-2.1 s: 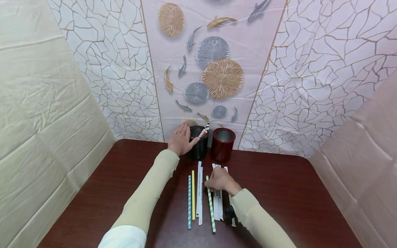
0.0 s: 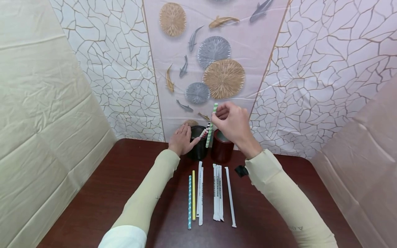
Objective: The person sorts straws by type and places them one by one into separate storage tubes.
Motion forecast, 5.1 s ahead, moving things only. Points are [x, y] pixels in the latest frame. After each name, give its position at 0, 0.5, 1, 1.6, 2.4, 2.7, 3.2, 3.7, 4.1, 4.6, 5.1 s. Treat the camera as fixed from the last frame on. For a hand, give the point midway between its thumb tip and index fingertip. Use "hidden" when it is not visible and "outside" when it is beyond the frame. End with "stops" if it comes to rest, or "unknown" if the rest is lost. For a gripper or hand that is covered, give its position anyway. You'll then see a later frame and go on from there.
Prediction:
green and white striped straw: [212, 125] [206, 118] [201, 132] [193, 135] stops
yellow straw: [194, 195] [194, 195] [194, 195] [194, 195] [194, 195] [194, 195] [194, 195] [194, 195] [197, 194] [201, 193] [211, 184]
right hand: [218, 114] [216, 111] [208, 114] [207, 123] [206, 161] [201, 170] [198, 179] [198, 182] [199, 181] [202, 180] [212, 172]

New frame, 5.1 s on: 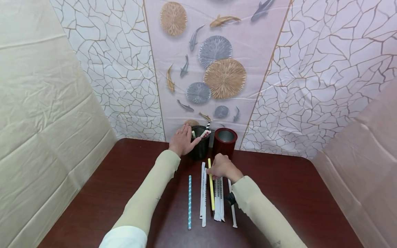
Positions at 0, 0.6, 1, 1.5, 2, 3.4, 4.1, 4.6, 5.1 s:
yellow straw: [212, 185] [223, 166] [225, 151] [223, 127] [216, 113] [193, 131] stops
right hand: [213, 173] [225, 155] [227, 140] [227, 116] [221, 104] [212, 114] [209, 122] [205, 139] [201, 159]

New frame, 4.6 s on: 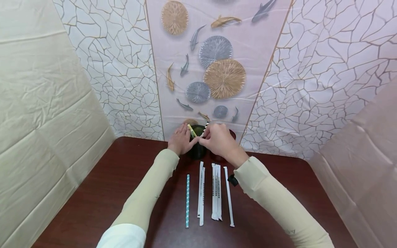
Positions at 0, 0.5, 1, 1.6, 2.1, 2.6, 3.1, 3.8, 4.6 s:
blue and white striped straw: [187, 200] [187, 200] [187, 200] [187, 201] [189, 200] [189, 199] [200, 193] [216, 163] [218, 115]
right hand: [205, 139] [200, 158] [195, 174] [192, 189] [192, 191] [192, 190] [203, 183] [219, 153] [223, 112]

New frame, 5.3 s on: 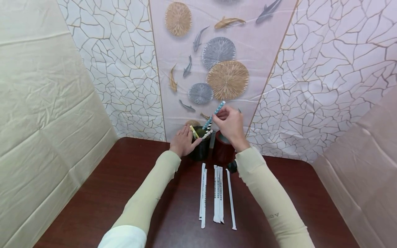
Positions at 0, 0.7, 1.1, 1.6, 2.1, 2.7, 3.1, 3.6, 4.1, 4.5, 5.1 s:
blue and white striped straw: [212, 118] [205, 133] hidden hidden hidden hidden hidden hidden hidden hidden hidden
right hand: [219, 114] [214, 117] [228, 116] [239, 126] [236, 135] unknown

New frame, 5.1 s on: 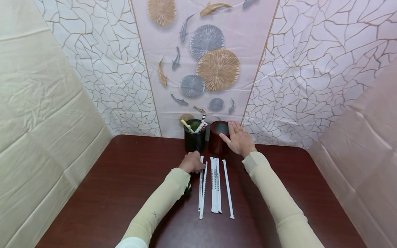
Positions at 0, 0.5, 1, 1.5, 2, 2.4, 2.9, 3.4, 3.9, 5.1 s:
white paper-wrapped straw: [200, 183] [201, 182] [198, 176] [198, 163] [205, 138] [211, 119] [215, 108] [216, 115] [225, 130] [225, 130]
left hand: [206, 165] [207, 165] [203, 159] [202, 144] [209, 123] [215, 107] [217, 100] [218, 108] [220, 114] [210, 140]

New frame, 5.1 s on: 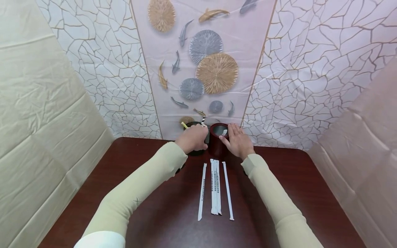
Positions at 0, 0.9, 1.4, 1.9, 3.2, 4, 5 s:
white paper-wrapped straw with print: [202, 192] [202, 192] [202, 192] [201, 191] [203, 187] [205, 156] [203, 110]
left hand: [210, 142] [209, 169] [210, 172] [209, 174] [209, 170] [207, 138] [204, 100]

